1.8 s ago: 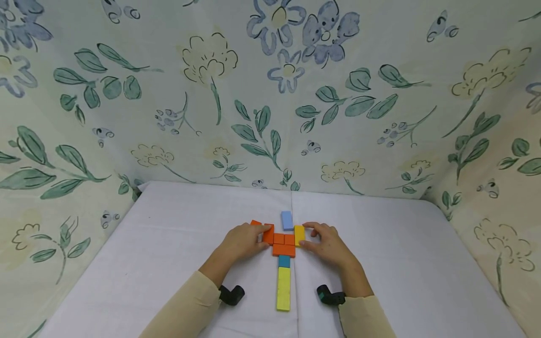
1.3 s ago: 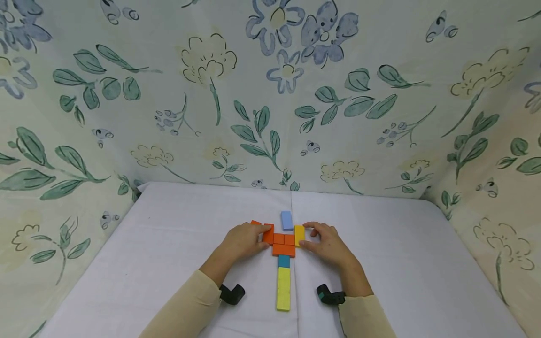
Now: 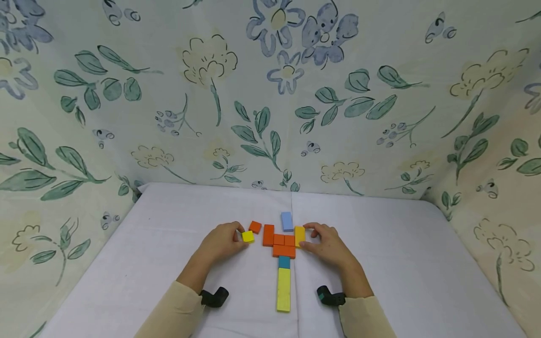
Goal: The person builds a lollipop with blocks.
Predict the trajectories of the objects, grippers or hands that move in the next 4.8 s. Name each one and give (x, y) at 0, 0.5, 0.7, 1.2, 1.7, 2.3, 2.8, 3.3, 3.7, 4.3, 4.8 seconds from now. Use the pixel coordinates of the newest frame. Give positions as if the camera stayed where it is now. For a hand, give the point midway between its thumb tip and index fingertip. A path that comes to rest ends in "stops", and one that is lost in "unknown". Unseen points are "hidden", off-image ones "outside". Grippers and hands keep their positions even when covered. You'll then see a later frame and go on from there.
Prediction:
small yellow square block: (248, 237) (251, 237) (260, 237) (285, 233) (289, 230) stops
left hand: (249, 241) (254, 241) (262, 241) (286, 236) (291, 232) (292, 230) (288, 232) (284, 225) (258, 219) (255, 229) (258, 226)

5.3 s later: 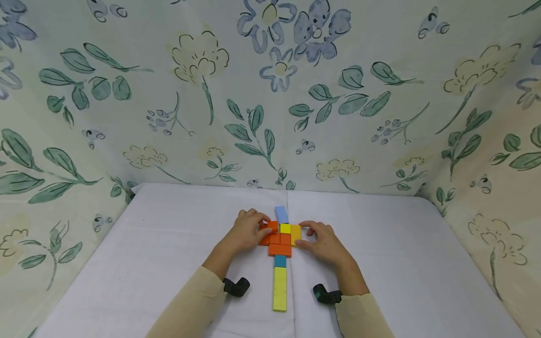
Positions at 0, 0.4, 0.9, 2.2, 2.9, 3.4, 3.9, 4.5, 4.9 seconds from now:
left hand: (275, 227) (277, 228) (277, 230) (286, 210) (273, 207) (275, 214) (278, 212) (281, 216) (279, 218)

